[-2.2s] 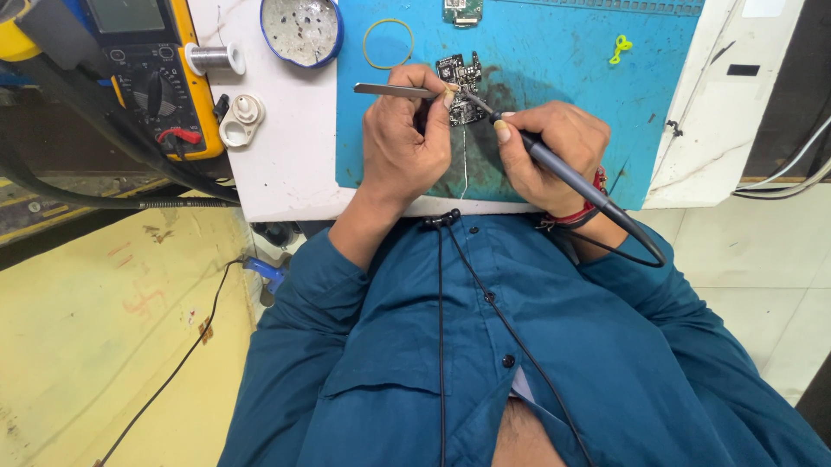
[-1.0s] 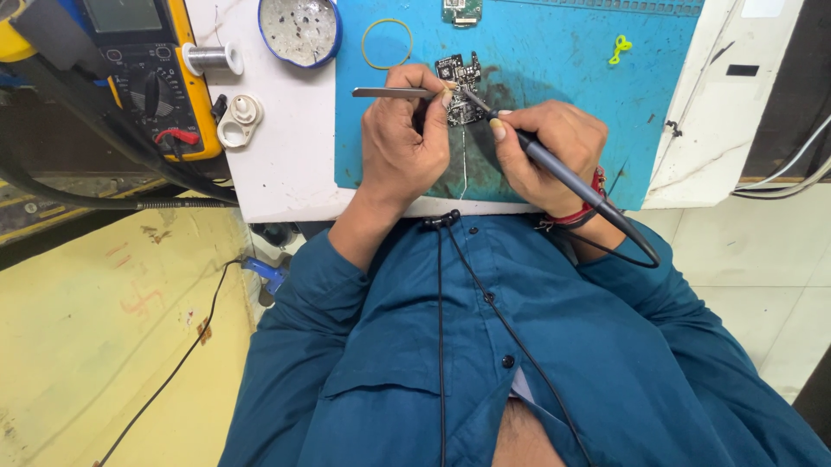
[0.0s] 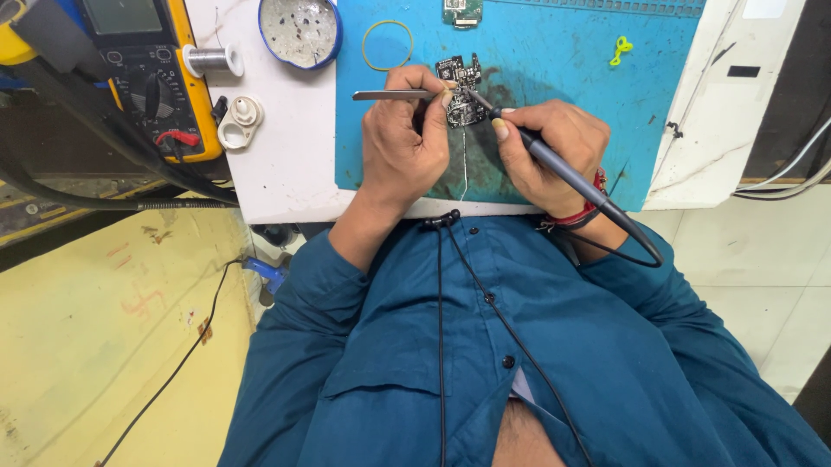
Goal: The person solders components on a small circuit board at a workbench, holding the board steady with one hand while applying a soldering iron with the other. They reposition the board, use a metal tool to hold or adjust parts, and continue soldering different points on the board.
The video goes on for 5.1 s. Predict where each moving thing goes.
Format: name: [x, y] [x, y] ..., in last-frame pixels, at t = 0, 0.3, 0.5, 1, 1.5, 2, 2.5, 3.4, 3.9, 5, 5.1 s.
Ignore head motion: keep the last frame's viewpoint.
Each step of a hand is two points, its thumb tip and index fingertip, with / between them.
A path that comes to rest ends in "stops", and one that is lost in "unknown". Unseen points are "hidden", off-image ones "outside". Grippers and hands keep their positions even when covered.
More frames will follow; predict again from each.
grey soldering iron: [548, 158] [545, 159] [545, 158] [547, 158] [547, 156] [543, 158] [546, 155] [503, 124] [545, 142] [547, 154] [548, 159]
right hand: [497, 120]/[509, 117] [496, 121]/[509, 119] [496, 121]/[509, 118] [496, 121]/[510, 118] [496, 122]/[510, 117] [493, 122]/[507, 117] [500, 119]/[511, 109] [489, 119]/[483, 84] [501, 118]/[517, 96] [510, 122]/[517, 116] [508, 126]/[515, 124]

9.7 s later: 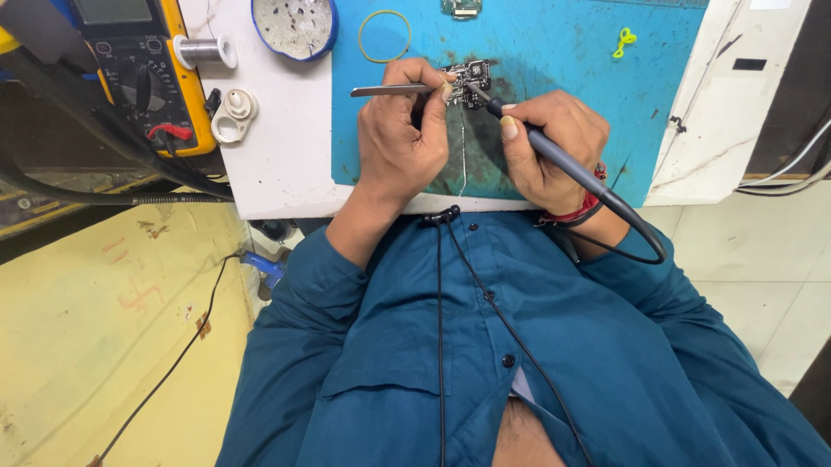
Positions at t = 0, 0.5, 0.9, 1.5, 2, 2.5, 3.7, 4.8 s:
grey soldering iron: [549, 149] [548, 152] [545, 153] [546, 153] [547, 152] [546, 152] [569, 141] [565, 146]
right hand: [507, 115]/[514, 116] [505, 115]/[515, 118] [503, 116]/[514, 118] [503, 115]/[514, 117] [504, 115]/[514, 117] [503, 115]/[513, 116] [513, 106]/[530, 99] [509, 105]/[521, 116]

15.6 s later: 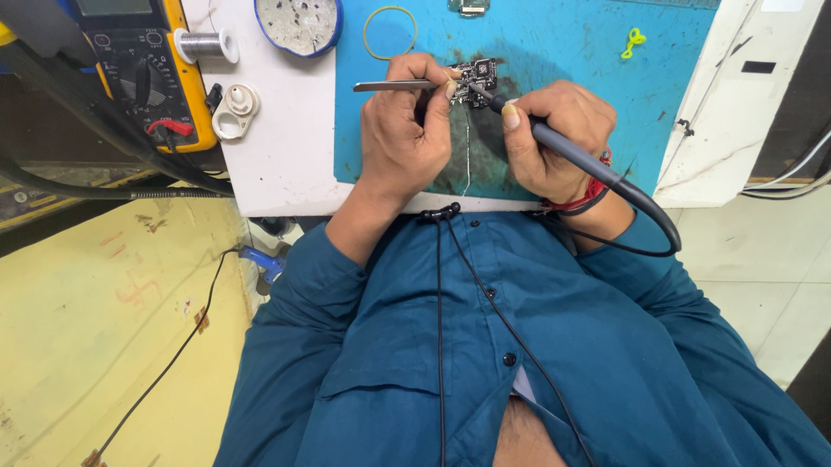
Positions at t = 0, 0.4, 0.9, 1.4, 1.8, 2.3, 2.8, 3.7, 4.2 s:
grey soldering iron: [560, 145] [561, 148] [558, 149] [557, 148] [565, 152] [559, 154] [556, 157] [553, 157] [533, 121]
right hand: [507, 104]/[519, 114] [507, 105]/[520, 117] [505, 107]/[520, 119] [505, 108]/[518, 117] [510, 112]/[524, 118] [506, 116]/[521, 120] [503, 119]/[518, 120] [505, 118]/[519, 120] [499, 94]/[500, 67]

